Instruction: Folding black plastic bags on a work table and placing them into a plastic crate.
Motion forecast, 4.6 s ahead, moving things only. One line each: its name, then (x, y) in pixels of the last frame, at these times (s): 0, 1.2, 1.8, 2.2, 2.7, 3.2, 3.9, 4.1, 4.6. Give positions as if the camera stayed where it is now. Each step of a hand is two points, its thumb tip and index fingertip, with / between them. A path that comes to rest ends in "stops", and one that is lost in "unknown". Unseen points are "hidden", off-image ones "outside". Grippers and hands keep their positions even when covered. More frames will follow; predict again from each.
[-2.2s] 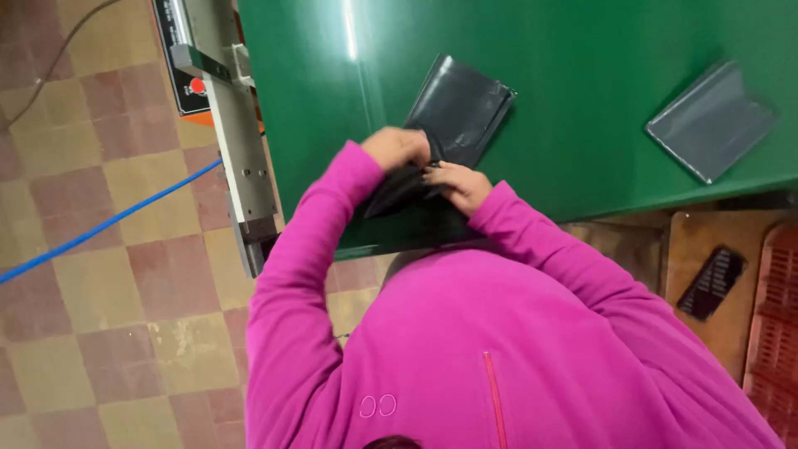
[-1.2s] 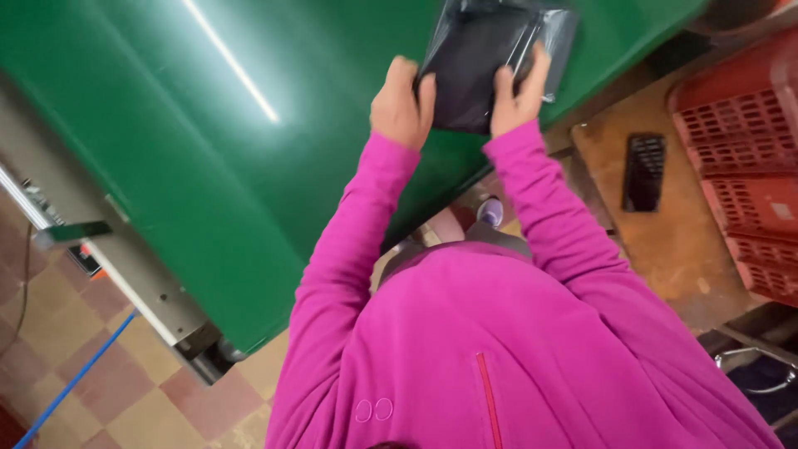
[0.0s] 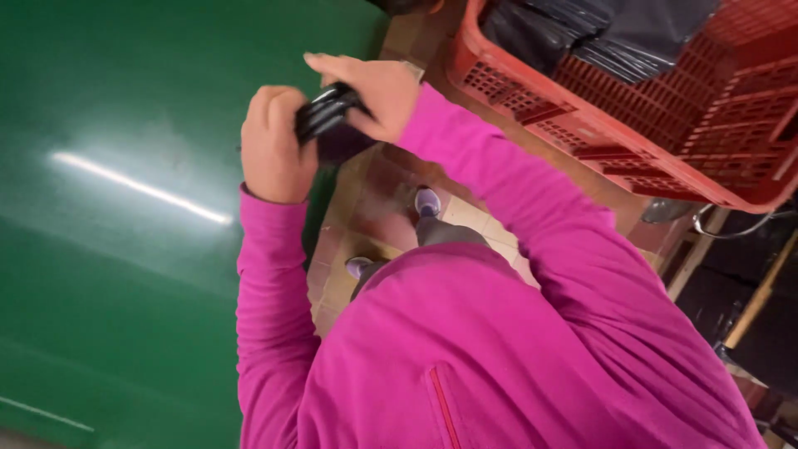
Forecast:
black plastic bag: (334, 122) outside hidden hidden hidden hidden hidden hidden hidden
black plastic bag: (334, 122) outside hidden hidden hidden hidden hidden hidden hidden
black plastic bag: hidden hidden (171, 120) (260, 114) (252, 77) (253, 70) (234, 89) (254, 117) (268, 120)
left hand: (307, 128)/(299, 100) (380, 126)/(368, 112) (364, 191)/(322, 176) (340, 201)/(333, 189) (197, 141)/(198, 142) (166, 123)/(166, 127) (220, 117)/(230, 104) (212, 192)/(232, 144) (270, 156)/(225, 151)
right hand: (356, 113)/(320, 60) outside outside (446, 135)/(438, 137) (349, 24)/(323, 6) (303, 5)/outside (191, 17)/(181, 3) (272, 51)/(258, 53) (309, 124)/(280, 99)

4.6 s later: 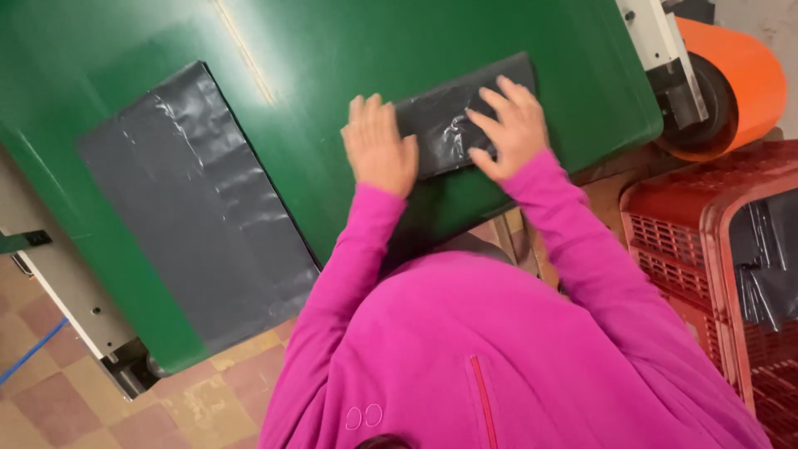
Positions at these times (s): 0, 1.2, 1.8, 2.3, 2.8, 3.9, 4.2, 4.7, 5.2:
black plastic bag: (451, 121) (442, 140) (432, 188) stops
black plastic bag: (199, 206) (199, 206) (190, 289) (212, 294) (210, 179) (189, 232) (188, 243) (197, 247) (252, 237)
left hand: (410, 139)/(386, 102) (408, 136)/(395, 141) (205, 369)/(214, 367) (213, 391)/(215, 391) (109, 202)/(136, 195) (103, 242)/(161, 215) (151, 276)/(121, 258) (196, 298)/(192, 297) (212, 248)/(219, 245)
right hand: (472, 153)/(474, 116) (472, 150)/(458, 141) (345, 310)/(338, 302) (353, 337)/(344, 324) (261, 100)/(251, 114) (225, 204)/(213, 206) (253, 237)/(242, 238) (227, 286)/(197, 278) (288, 248)/(284, 249)

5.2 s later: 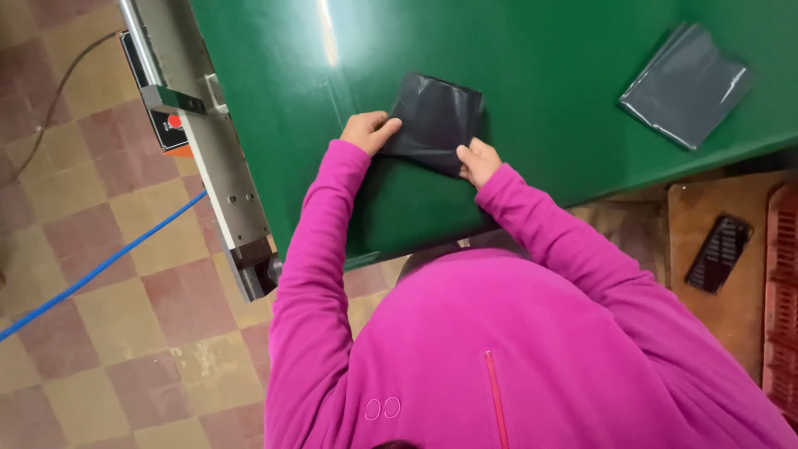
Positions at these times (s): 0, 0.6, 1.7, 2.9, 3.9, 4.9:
black plastic bag: (687, 86) (687, 86) (775, 80) outside hidden hidden
black plastic bag: (434, 122) (590, 94) (758, 79) outside hidden hidden
black plastic bag: hidden hidden hidden hidden (728, 57) (702, 9)
left hand: (397, 124)/(396, 127) (575, 109)/(566, 96) (725, 53)/(739, 30) outside (707, 188)/(728, 169) outside
right hand: (459, 147)/(452, 149) (597, 115)/(606, 97) (776, 82)/outside outside (741, 194)/(741, 173) outside

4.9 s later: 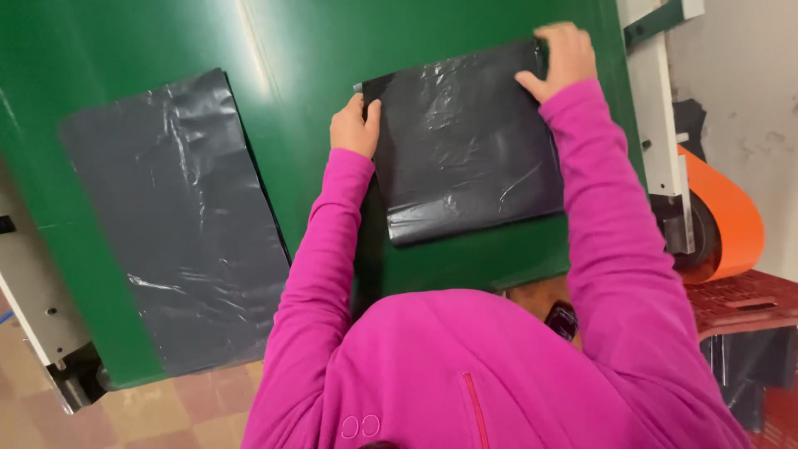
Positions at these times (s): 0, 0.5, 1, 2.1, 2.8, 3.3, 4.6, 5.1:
black plastic bag: (464, 140) (463, 145) (463, 208) (470, 232) (442, 242) (411, 292) stops
black plastic bag: (177, 224) (177, 224) (177, 224) (177, 224) (177, 224) (225, 239) (211, 192) (199, 207)
left hand: (377, 103)/(364, 99) (421, 140)/(438, 127) (361, 186)/(376, 174) (421, 272)/(410, 265) (409, 210)/(391, 210) (175, 363)/(184, 360) (106, 200)/(81, 185) (98, 216)/(69, 202)
right hand: (523, 76)/(544, 38) (504, 71)/(509, 61) (521, 223)/(513, 217) (439, 273)/(429, 250) (490, 242)/(481, 227) (351, 325)/(344, 317) (237, 160)/(246, 153) (219, 144)/(219, 119)

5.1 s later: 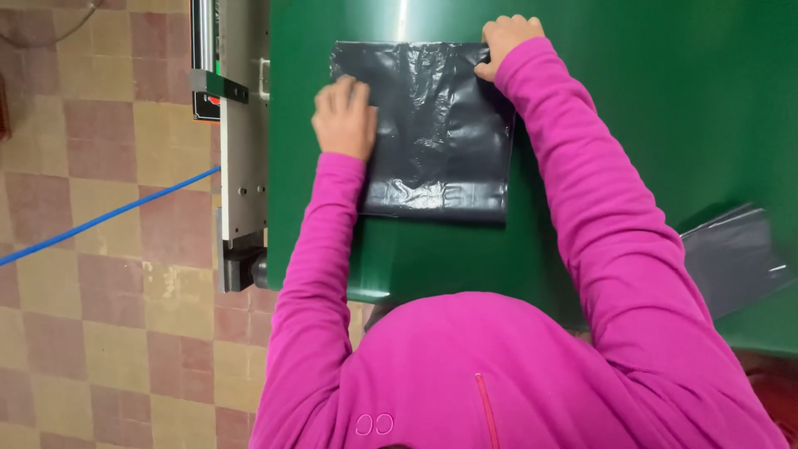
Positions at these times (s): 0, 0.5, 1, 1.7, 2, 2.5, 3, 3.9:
black plastic bag: (733, 259) (733, 259) (733, 259) (733, 259) (733, 259) (755, 237) (773, 219) outside
black plastic bag: (426, 131) (426, 156) (432, 188) (483, 210) (490, 214) (786, 282) (781, 224) outside
left hand: (371, 108)/(364, 84) (314, 99)/(372, 103) (369, 210)/(364, 190) (442, 175)/(427, 195) (466, 184)/(443, 172) (734, 228)/(719, 215) (753, 172)/(728, 162) outside
right hand: (479, 69)/(490, 42) (488, 153)/(484, 151) (483, 215)/(474, 205) (489, 237)/(481, 224) (494, 225)/(487, 217) (781, 280)/outside (785, 221)/outside outside

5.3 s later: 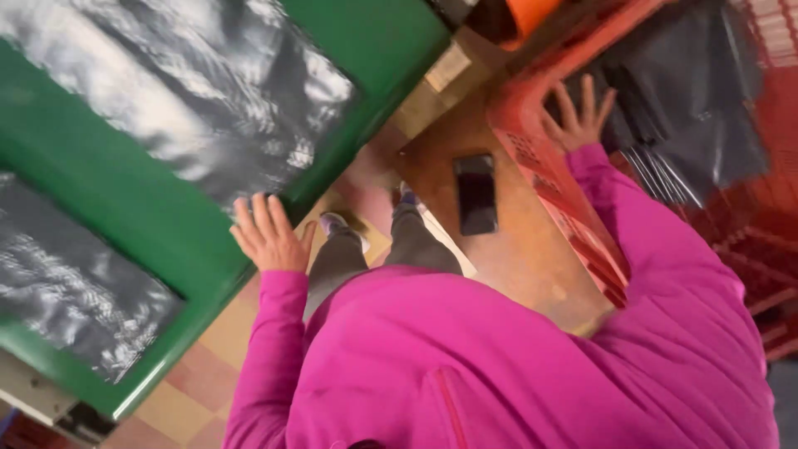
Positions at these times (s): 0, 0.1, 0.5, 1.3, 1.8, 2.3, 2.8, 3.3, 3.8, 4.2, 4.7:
black plastic bag: (193, 81) (242, 110) (196, 193) (232, 135) (216, 142) (167, 150) (188, 169) (192, 170) (240, 154) (215, 152) (213, 183)
black plastic bag: (75, 274) (75, 274) (75, 274) (75, 274) (75, 274) (75, 274) (75, 274) (75, 274) (75, 274) (75, 274) (142, 302)
left hand: (312, 219)/(269, 198) (307, 228)/(277, 200) (260, 292)/(254, 272) (125, 163)/(117, 161) (116, 161)/(108, 165) (144, 165)/(124, 158) (122, 219)/(153, 195) (219, 238)/(214, 242) (195, 169)/(198, 179) (190, 175)/(185, 182) (164, 354)/(170, 357)
right hand: (541, 123)/(541, 104) (549, 124)/(552, 98) (447, 182)/(439, 162) (278, 76)/(282, 65) (173, 71)/(134, 39) unknown

